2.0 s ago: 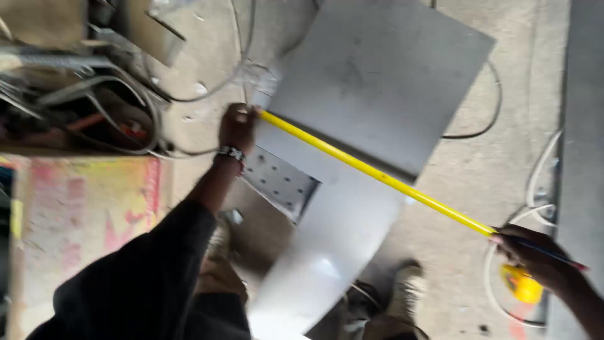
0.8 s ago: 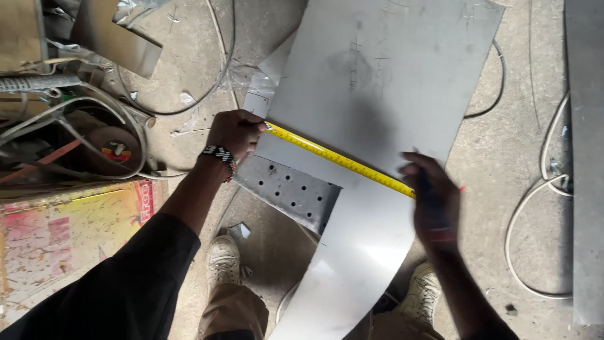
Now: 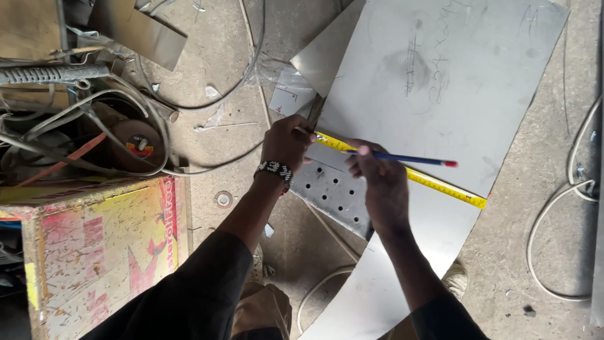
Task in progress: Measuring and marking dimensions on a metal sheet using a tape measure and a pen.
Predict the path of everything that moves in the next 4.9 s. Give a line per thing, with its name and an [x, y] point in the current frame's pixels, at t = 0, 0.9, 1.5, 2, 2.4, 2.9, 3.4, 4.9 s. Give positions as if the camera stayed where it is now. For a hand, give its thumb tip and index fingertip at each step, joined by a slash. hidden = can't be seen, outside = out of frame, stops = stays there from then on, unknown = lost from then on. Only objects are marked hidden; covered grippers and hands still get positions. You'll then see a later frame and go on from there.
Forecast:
yellow tape measure: [413, 176] [404, 175] [399, 170] [403, 170] [387, 165] [425, 184] [406, 174] [384, 163]
blue pencil with red end: [404, 159] [361, 159] [368, 150] [365, 148] [419, 158] [368, 183] [353, 174] [414, 206]
left hand: [314, 136]/[315, 133] [314, 136]/[312, 137] [315, 137]/[313, 136] [314, 136]/[312, 134] [314, 137]/[312, 133] [320, 133]/[298, 120] [313, 135]/[287, 128] [324, 136]/[306, 134]
right hand: [360, 150]/[349, 143] [324, 144]/[320, 143] [330, 143]/[324, 141] [327, 144]/[323, 147] [388, 145]/[381, 139] [357, 149]/[354, 147] [336, 140]/[339, 143] [413, 177]/[416, 172]

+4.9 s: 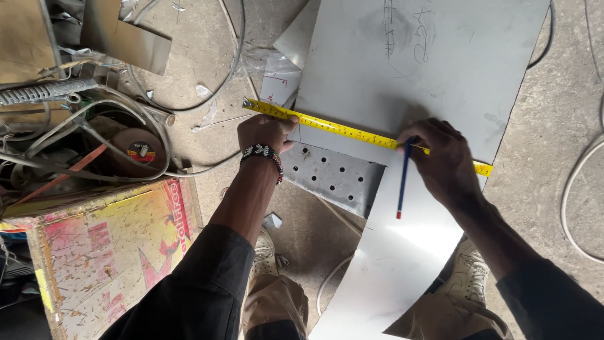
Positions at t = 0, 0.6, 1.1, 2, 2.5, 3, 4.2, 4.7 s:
blue pencil with red end: [403, 179] [467, 194] [481, 192] [450, 179] [449, 179] [450, 181] [516, 187] [492, 161]
left hand: [300, 116]/[284, 118] [289, 120]/[289, 119] [273, 121]/[280, 121] [285, 118]/[281, 120] [298, 119]/[281, 120] [435, 155]/[439, 147] [433, 151]/[437, 151] [433, 152]/[435, 152]
right hand: [399, 147]/[400, 142] [462, 161]/[466, 153] [478, 158]/[484, 153] [456, 155]/[466, 147] [452, 157]/[463, 148] [452, 156]/[467, 150] [473, 163]/[465, 163] [449, 177]/[444, 185]

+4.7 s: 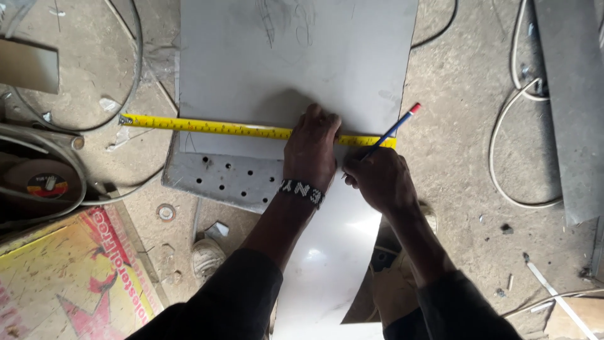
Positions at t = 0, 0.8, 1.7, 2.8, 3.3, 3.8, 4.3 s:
blue pencil with red end: [383, 138] [390, 138] [383, 180] [415, 169] [405, 135] [416, 159] [428, 159]
right hand: [346, 161]/[345, 170] [370, 153]/[363, 152] [371, 136]/[367, 133] [371, 145]/[364, 147] [363, 154]/[359, 165] [369, 146]/[363, 144] [403, 161]/[396, 163]

